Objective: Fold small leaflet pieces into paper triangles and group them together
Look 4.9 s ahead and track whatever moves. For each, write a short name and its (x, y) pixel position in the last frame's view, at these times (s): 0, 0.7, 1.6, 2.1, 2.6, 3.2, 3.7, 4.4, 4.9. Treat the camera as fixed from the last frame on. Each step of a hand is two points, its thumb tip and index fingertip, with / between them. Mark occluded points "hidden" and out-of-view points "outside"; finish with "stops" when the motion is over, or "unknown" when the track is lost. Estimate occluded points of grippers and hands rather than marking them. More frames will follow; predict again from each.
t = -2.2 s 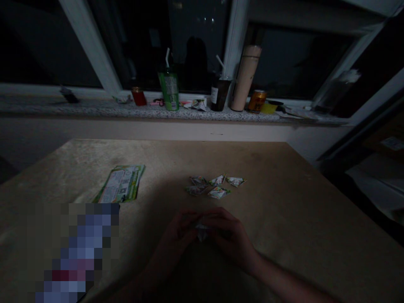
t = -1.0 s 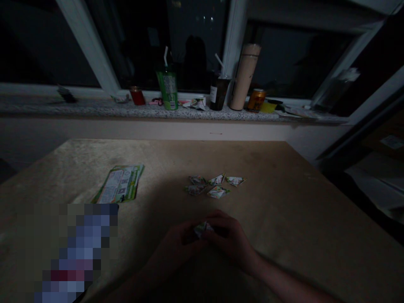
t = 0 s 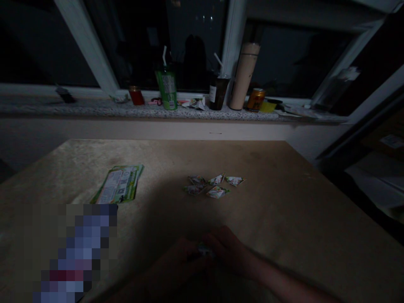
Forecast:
folded green and white paper piece: (205, 250) (207, 241) (205, 238) (206, 240) (208, 240) (207, 229) (205, 234) (207, 246) (205, 248)
left hand: (214, 259)/(215, 277) (212, 253)/(207, 275) (208, 254)/(206, 278) (209, 260)/(206, 280) (204, 242)/(207, 260) (200, 231)/(202, 236) (202, 237)/(204, 238) (202, 244)/(207, 241) (201, 242)/(205, 246)
right hand: (201, 237)/(209, 259) (202, 248)/(213, 257) (202, 242)/(208, 256) (203, 244)/(211, 254) (203, 243)/(210, 257) (204, 239)/(212, 253) (201, 247)/(205, 256) (204, 239)/(213, 250) (203, 240)/(211, 254)

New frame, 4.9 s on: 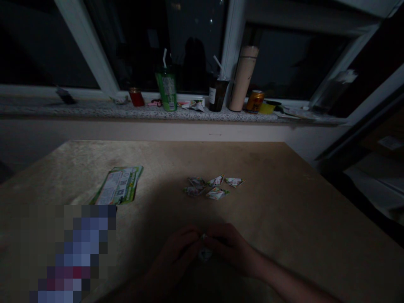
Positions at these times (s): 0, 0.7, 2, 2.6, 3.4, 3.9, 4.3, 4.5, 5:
folded green and white paper piece: (205, 250) (205, 249) (202, 220) (201, 230) (199, 235) (206, 241) (207, 237) (208, 238) (210, 241)
left hand: (200, 243)/(204, 248) (199, 240)/(203, 247) (190, 220)/(191, 228) (199, 236)/(200, 224) (199, 242)/(198, 226) (207, 243)/(199, 267) (205, 244)/(206, 263) (205, 242)/(206, 270) (200, 235)/(201, 267)
right hand: (202, 242)/(211, 255) (203, 238)/(217, 254) (214, 214)/(215, 229) (212, 226)/(206, 231) (204, 240)/(208, 255) (206, 245)/(204, 257) (208, 235)/(210, 256) (211, 236)/(209, 252) (209, 240)/(208, 251)

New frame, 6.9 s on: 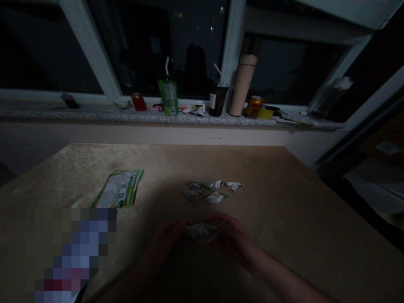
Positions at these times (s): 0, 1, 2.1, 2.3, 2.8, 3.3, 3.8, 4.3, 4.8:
folded green and white paper piece: (203, 232) (202, 230) (220, 203) (225, 198) (236, 195) (235, 194) (234, 192) (236, 195) (236, 199)
left hand: (185, 221)/(192, 227) (183, 220)/(191, 226) (209, 235)/(205, 203) (218, 224)/(212, 196) (232, 211)/(232, 196) (233, 211)/(231, 194) (229, 212)/(230, 197) (207, 235)/(220, 229) (190, 233)/(193, 235)
right hand: (217, 224)/(207, 223) (219, 219)/(209, 222) (234, 197)/(229, 205) (240, 190)/(239, 204) (250, 189)/(249, 194) (249, 189)/(245, 193) (246, 187)/(244, 192) (236, 199)/(232, 201) (199, 227)/(187, 223)

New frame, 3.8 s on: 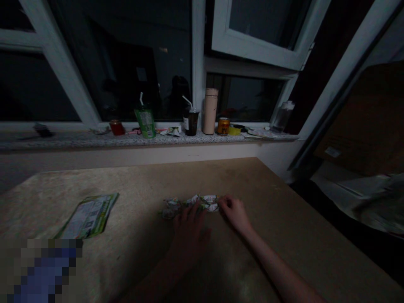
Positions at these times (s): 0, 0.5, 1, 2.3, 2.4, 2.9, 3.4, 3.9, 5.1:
green and white printed leaflet: (88, 217) (88, 217) (88, 217) (82, 224) (82, 224) (83, 226) (85, 231) (109, 256) (175, 276)
left hand: (204, 228)/(206, 212) (181, 255)/(194, 247) (163, 257)/(167, 258) (85, 250)/(83, 234) (84, 250)/(84, 234) (87, 247)/(86, 228) (91, 245)/(92, 220) (121, 275)/(135, 237) outside/(187, 258)
right hand: (220, 200)/(220, 205) (207, 213)/(204, 215) (172, 248)/(159, 245) (100, 243)/(96, 230) (103, 241)/(96, 232) (99, 242)/(96, 232) (112, 241)/(105, 234) (142, 268)/(129, 261) outside/(178, 270)

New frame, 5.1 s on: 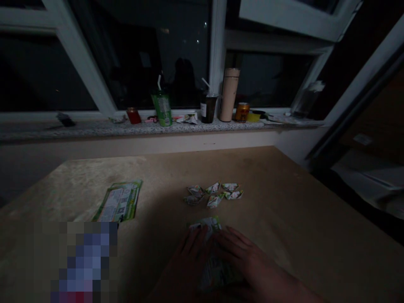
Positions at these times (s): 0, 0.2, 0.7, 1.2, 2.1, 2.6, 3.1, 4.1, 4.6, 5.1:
green and white printed leaflet: (210, 254) (212, 252) (210, 252) (209, 243) stops
left hand: (218, 291)/(214, 239) (216, 289)/(213, 236) (209, 282)/(212, 238) (200, 259)/(205, 230) (209, 275)/(216, 242) (204, 274)/(218, 248) (204, 274)/(218, 246) (204, 284)/(216, 246) stops
right hand: (229, 295)/(211, 249) (227, 294)/(210, 246) (221, 278)/(210, 252) (222, 276)/(216, 250) (220, 225)/(217, 231) (219, 229)/(216, 232) stops

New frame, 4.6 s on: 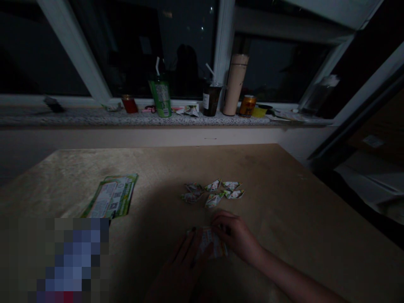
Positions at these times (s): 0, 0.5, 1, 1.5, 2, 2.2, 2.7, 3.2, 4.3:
left hand: (200, 285)/(213, 246) (201, 286)/(211, 247) (203, 285)/(213, 245) (204, 284)/(212, 244) (203, 288)/(211, 244) (205, 288)/(213, 245) (202, 276)/(212, 245) outside/(212, 248) (193, 292)/(205, 263)
right hand: (215, 228)/(212, 233) (215, 228)/(212, 234) (215, 229)/(212, 234) (216, 228)/(212, 232) (219, 230)/(214, 222) (219, 231)/(215, 232) (229, 287)/(208, 257) outside/(213, 255) (221, 298)/(207, 262)

